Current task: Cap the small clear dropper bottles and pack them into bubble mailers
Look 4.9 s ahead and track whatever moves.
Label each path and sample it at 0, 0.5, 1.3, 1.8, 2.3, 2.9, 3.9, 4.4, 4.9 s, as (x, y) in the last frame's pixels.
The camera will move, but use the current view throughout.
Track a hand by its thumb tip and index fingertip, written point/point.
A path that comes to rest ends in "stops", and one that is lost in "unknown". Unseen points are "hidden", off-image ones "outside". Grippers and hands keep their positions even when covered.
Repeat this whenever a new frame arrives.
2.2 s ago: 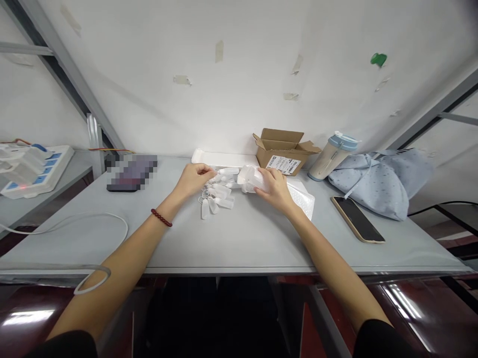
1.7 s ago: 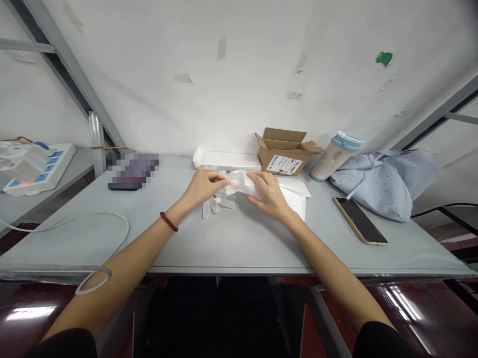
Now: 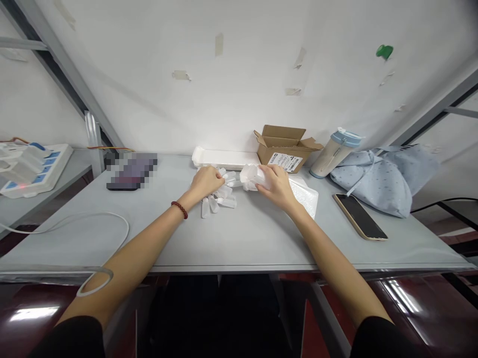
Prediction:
white bubble mailer: (279, 189) (280, 189) (270, 195) (269, 193) (264, 194) (264, 198) (260, 188) (259, 190) (254, 186)
small clear dropper bottle: (223, 176) (224, 171) (237, 179) (237, 179) hidden hidden hidden hidden hidden
left hand: (221, 181)/(223, 186) (222, 171)/(222, 173) (235, 176)/(235, 181) (237, 178)/(235, 180) (239, 183)/(231, 190) (239, 186)/(227, 194) (240, 187)/(232, 195) (240, 189)/(233, 197) (235, 178)/(231, 187)
right hand: (257, 184)/(256, 166) (257, 185)/(257, 168) (246, 194)/(241, 176) (248, 192)/(245, 176) (245, 198)/(242, 173) (242, 207)/(230, 185) (238, 202)/(246, 197) (239, 206)/(247, 205) (255, 190)/(243, 174)

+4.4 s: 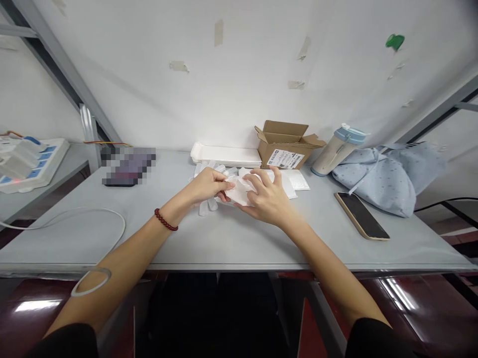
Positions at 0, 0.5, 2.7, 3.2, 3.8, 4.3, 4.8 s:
white bubble mailer: (259, 187) (255, 183) (286, 202) stops
white bubble mailer: (226, 154) (226, 154) (226, 154) (226, 154) (223, 153) (223, 153) (241, 175)
left hand: (240, 186)/(232, 194) (235, 175)/(231, 184) unknown
right hand: (238, 203)/(247, 202) (256, 188)/(243, 171) (267, 184)/(264, 187) (265, 183)/(262, 185) (246, 162)/(242, 163) (250, 155)/(245, 160) (245, 191)/(247, 164)

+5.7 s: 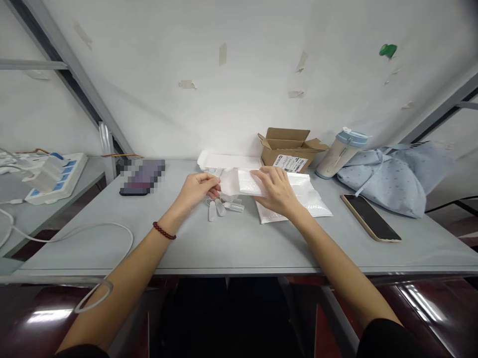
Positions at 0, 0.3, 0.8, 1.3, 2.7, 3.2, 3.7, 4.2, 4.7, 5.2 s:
white bubble mailer: (263, 184) (276, 179) (274, 183) (274, 183) (275, 182) (274, 182) (275, 184) (270, 185) (265, 191) (274, 183)
small clear dropper bottle: hidden (220, 189) (217, 190) (217, 179) hidden hidden hidden hidden hidden hidden
small clear dropper bottle: hidden hidden hidden hidden (221, 188) (221, 188) (214, 178) (219, 178) hidden hidden
left hand: (222, 180)/(220, 185) (215, 188)/(214, 188) (217, 196)/(216, 196) (212, 180)/(210, 181) (216, 189)/(217, 188) (220, 190)/(219, 194) (212, 176)/(209, 179) (217, 178)/(214, 181) (230, 192)/(230, 193) (227, 187)/(227, 187)
right hand: (256, 191)/(250, 173) (263, 184)/(262, 169) (262, 186)/(259, 172) (261, 188)/(259, 174) (263, 184)/(261, 172) (261, 186)/(259, 175) (261, 188)/(259, 175) (257, 190)/(255, 177) (249, 196)/(245, 183) (259, 186)/(257, 174)

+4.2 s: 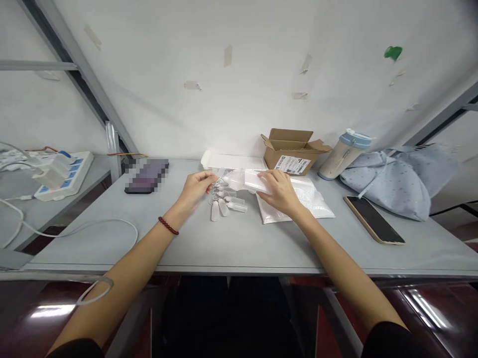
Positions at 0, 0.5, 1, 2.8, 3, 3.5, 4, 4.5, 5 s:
white bubble mailer: (273, 185) (268, 191) (278, 183) (265, 198) (267, 194) (258, 187) (258, 186) (261, 188) (299, 165)
left hand: (220, 177)/(217, 181) (233, 192)/(233, 193) (229, 187)/(230, 186) unknown
right hand: (259, 190)/(257, 177) (251, 196)/(248, 183) (262, 186)/(260, 174) (247, 202)/(239, 190) (248, 199)/(242, 186) (254, 191)/(244, 180) (259, 189)/(244, 184) (257, 189)/(245, 188) (282, 169)/(278, 161)

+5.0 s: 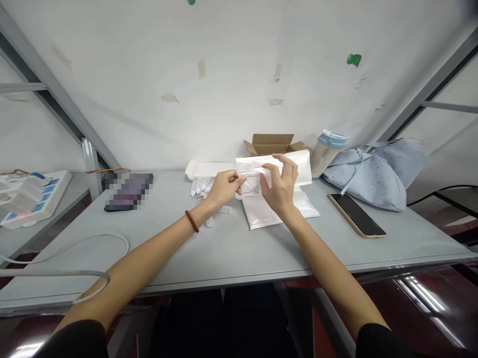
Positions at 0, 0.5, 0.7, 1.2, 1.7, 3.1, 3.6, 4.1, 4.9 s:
white bubble mailer: (273, 171) (273, 185) stops
white bubble mailer: (217, 170) (217, 170) (217, 170) (220, 169) (216, 155) (244, 201) (261, 189) stops
small clear dropper bottle: hidden hidden hidden hidden hidden hidden hidden (201, 192) (210, 186)
left hand: (250, 178)/(241, 184) (239, 181)/(237, 177) (225, 175)/(227, 172) (222, 175)/(224, 177) (216, 161)/(219, 166) (220, 202)/(216, 205) (198, 209)/(203, 207) (202, 194)/(202, 191) (201, 189)/(201, 192)
right hand: (264, 174)/(260, 167) (262, 186)/(265, 181) (261, 186)/(263, 182) (261, 186)/(262, 183) (263, 191)/(262, 180) (235, 216)/(225, 190) (253, 192)/(248, 177) (250, 195)/(246, 182) (251, 197)/(244, 183)

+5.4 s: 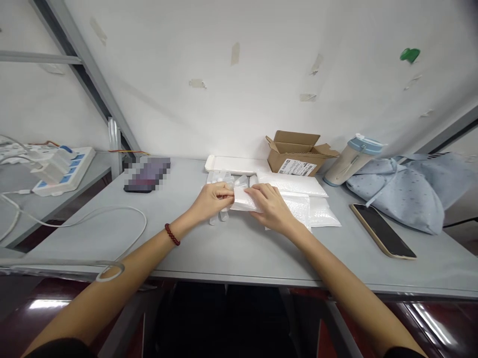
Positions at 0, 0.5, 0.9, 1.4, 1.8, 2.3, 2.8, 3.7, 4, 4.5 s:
white bubble mailer: (270, 204) (282, 191) (282, 191) (280, 194) (272, 201) (272, 202) (275, 196) (280, 194) (275, 199) (270, 206)
small clear dropper bottle: hidden (214, 181) (213, 178) (219, 173) (227, 183) (233, 189) hidden hidden hidden hidden
small clear dropper bottle: hidden hidden hidden hidden hidden hidden (221, 177) (219, 172) (229, 183) hidden
left hand: (236, 198)/(236, 203) (218, 185)/(211, 185) (210, 181)/(210, 186) (213, 174)/(213, 178) (225, 185)/(226, 191) (230, 191)/(229, 197) (214, 180)/(218, 180) (209, 173)/(210, 179) (228, 187)/(227, 192) (234, 204)/(236, 207)
right hand: (253, 208)/(244, 192) (266, 192)/(265, 177) (266, 192)/(265, 177) (265, 195)/(262, 181) (259, 203)/(252, 188) (256, 204)/(249, 190) (261, 199)/(255, 184) (264, 195)/(260, 181) (260, 199)/(255, 185) (251, 208)/(243, 193)

